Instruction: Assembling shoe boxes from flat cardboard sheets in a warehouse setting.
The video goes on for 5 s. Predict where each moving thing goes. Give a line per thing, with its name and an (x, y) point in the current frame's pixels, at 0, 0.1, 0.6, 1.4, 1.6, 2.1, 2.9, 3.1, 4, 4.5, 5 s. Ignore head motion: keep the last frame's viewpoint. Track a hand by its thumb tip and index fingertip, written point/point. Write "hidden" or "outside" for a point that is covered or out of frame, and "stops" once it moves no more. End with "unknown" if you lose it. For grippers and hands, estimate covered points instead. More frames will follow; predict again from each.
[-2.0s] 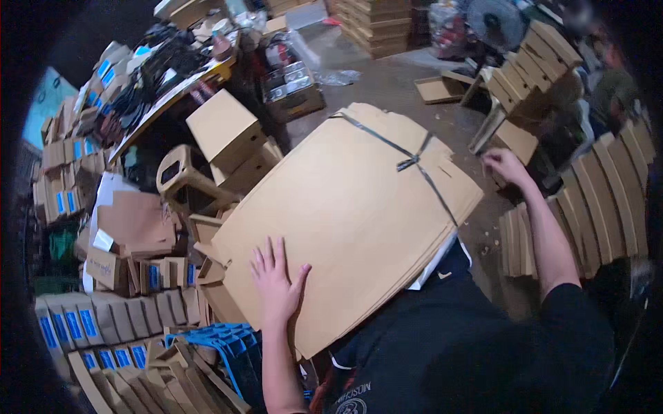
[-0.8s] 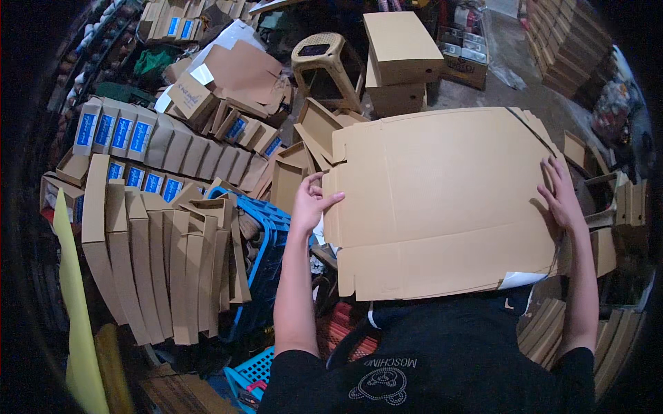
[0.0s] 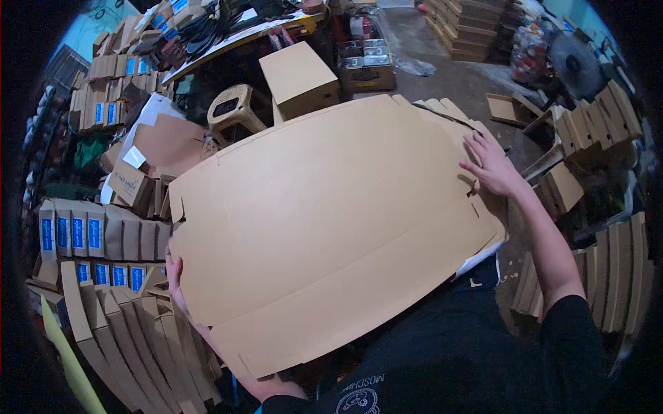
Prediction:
brown cardboard shoe box blank: (326, 223) (327, 218) (301, 211) (246, 49) (283, 107) (241, 8) (332, 213) (334, 229) (330, 230) (330, 221) (333, 210)
left hand: (178, 255)/(178, 231) (173, 254)/(170, 230) (167, 246)/(158, 226) (151, 140)/(156, 127) (162, 147)/(171, 133) (155, 132)/(162, 116) (194, 229)/(195, 214) (190, 254)/(195, 239) (258, 242)/(248, 243) (285, 244)/(274, 247) (336, 250)/(316, 248)
right hand: (460, 166)/(470, 135) (450, 200)/(448, 150) (429, 190)/(410, 179) (419, 19)/(403, 13) (417, 46)/(400, 39) outside (458, 131)/(442, 134) (452, 160)/(442, 155) (397, 181)/(408, 173) (391, 225)/(405, 210) (379, 236)/(395, 218)

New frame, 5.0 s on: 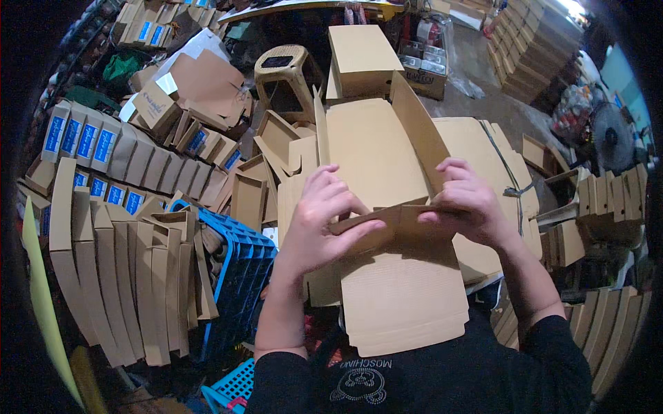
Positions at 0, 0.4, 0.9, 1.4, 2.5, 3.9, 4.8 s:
brown cardboard shoe box blank: (378, 186) (379, 182) (380, 186) (382, 183) (385, 179) (389, 172) (399, 164)
left hand: (378, 225)/(359, 216) (361, 221)/(357, 216) (363, 231)/(366, 207) (355, 237)/(373, 209) (357, 232)/(360, 216) (219, 190)/(270, 159) (313, 188)/(299, 181)
right hand: (422, 222)/(440, 210) (433, 210)/(429, 192) (434, 223)/(424, 190) (430, 226)/(425, 185) (446, 217)/(455, 215) (423, 227)/(433, 213) (360, 266)/(335, 236)

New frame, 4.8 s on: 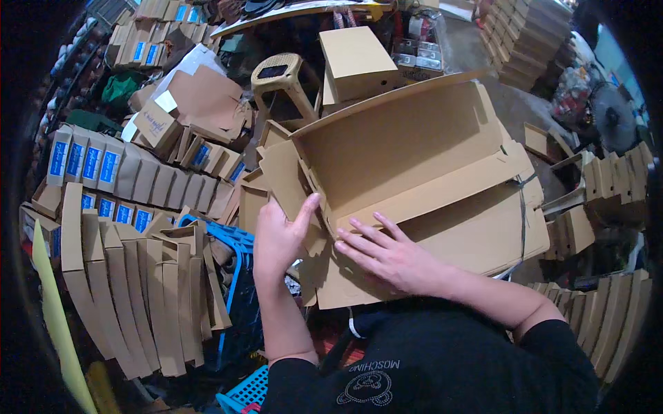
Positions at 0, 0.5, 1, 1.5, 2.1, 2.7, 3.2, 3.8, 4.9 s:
brown cardboard shoe box blank: (399, 166) (421, 161) (396, 87) (413, 169) (403, 197) (400, 200) (404, 202) (403, 204) (403, 187)
left hand: (314, 198)/(301, 191) (282, 199)/(276, 192) (286, 179)/(278, 166) (272, 190)/(244, 163) (212, 189)/(230, 163) (221, 190)/(233, 154) (235, 181)/(246, 157) (241, 177)/(239, 162) (278, 195)/(249, 169)
right hand: (367, 271)/(340, 243) (395, 310)/(380, 298) (576, 179)/(541, 106) (605, 170)/(568, 143) (563, 145)/(557, 137) (556, 147)/(547, 132) (555, 144)/(547, 139) (558, 149)/(548, 144) (559, 151)/(549, 143)

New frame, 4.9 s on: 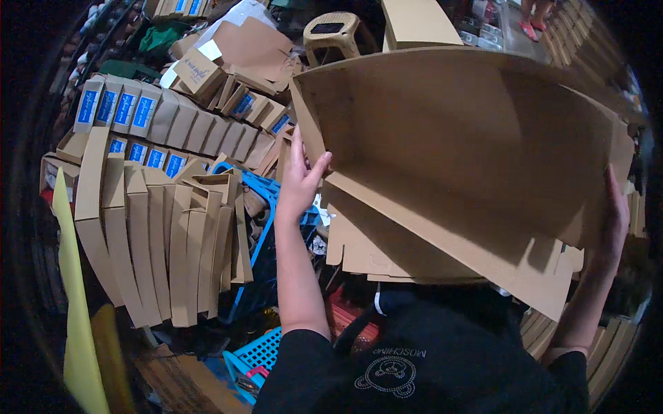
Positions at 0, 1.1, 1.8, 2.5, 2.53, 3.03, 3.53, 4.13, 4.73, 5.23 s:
brown cardboard shoe box blank: (461, 166) (463, 166) (459, 173) stops
left hand: (325, 151)/(297, 120) (318, 156)/(293, 123) (316, 152)/(303, 127) (316, 146)/(304, 129) (316, 146)/(305, 130) (302, 91)/(300, 87) (302, 89)/(301, 81) (302, 100)/(303, 89) (313, 142)/(300, 123) (314, 154)/(291, 121)
right hand: (613, 172)/(604, 161) (614, 182)/(605, 169) (609, 188)/(605, 173) (607, 194)/(603, 176) (607, 193)/(603, 176) (604, 192)/(602, 176) (603, 192)/(601, 175) stops

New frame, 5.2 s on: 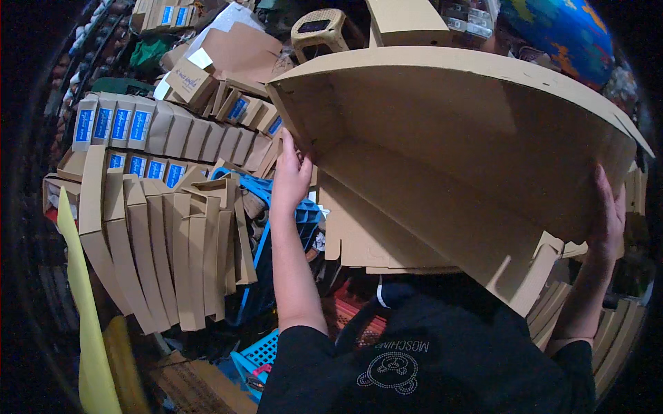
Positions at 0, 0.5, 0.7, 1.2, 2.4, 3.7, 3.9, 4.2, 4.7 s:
brown cardboard shoe box blank: (453, 164) (452, 164) (453, 163) (455, 166) (456, 170) (446, 152) (447, 151) (446, 150) (450, 145)
left hand: (307, 153)/(282, 123) (306, 149)/(279, 118) (307, 147)/(280, 116) (309, 143)/(296, 125) (308, 137)/(297, 124) (296, 102)/(298, 104) (310, 122)/(314, 123) (307, 129)/(304, 125) (307, 138)/(304, 137)
right hand: (598, 169)/(595, 152) (600, 173)/(596, 153) (599, 175)/(595, 155) (600, 182)/(598, 159) (593, 186)/(592, 165) (587, 165)/(582, 153) (587, 163)/(578, 153) stops

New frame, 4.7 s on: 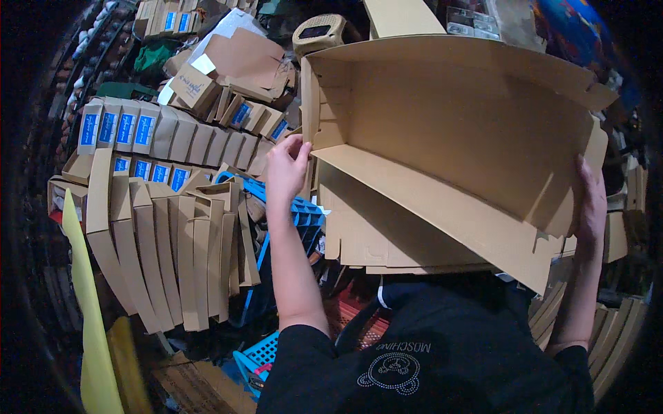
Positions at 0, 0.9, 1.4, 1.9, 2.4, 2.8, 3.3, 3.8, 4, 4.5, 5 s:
brown cardboard shoe box blank: (448, 147) (438, 149) (431, 154) (430, 153) (436, 146) (423, 149) (421, 148) stops
left hand: (308, 142)/(304, 141) (308, 91)/(299, 99) (311, 84)/(303, 84) (312, 119)/(307, 113) (405, 191)/(392, 134) (424, 255)/(404, 223) (431, 259)/(413, 221) (434, 260)/(420, 222) (433, 262)/(423, 221) (435, 257)/(421, 219) (436, 257)/(423, 220)
right hand: (583, 161)/(573, 151) (556, 170)/(550, 159) (550, 175)/(544, 162) (547, 174)/(537, 167) (520, 188)/(504, 178) (544, 193)/(565, 161) (517, 148)/(528, 116) (513, 142)/(506, 116) (513, 140)/(511, 108) (511, 139)/(505, 108) (501, 139)/(491, 93)

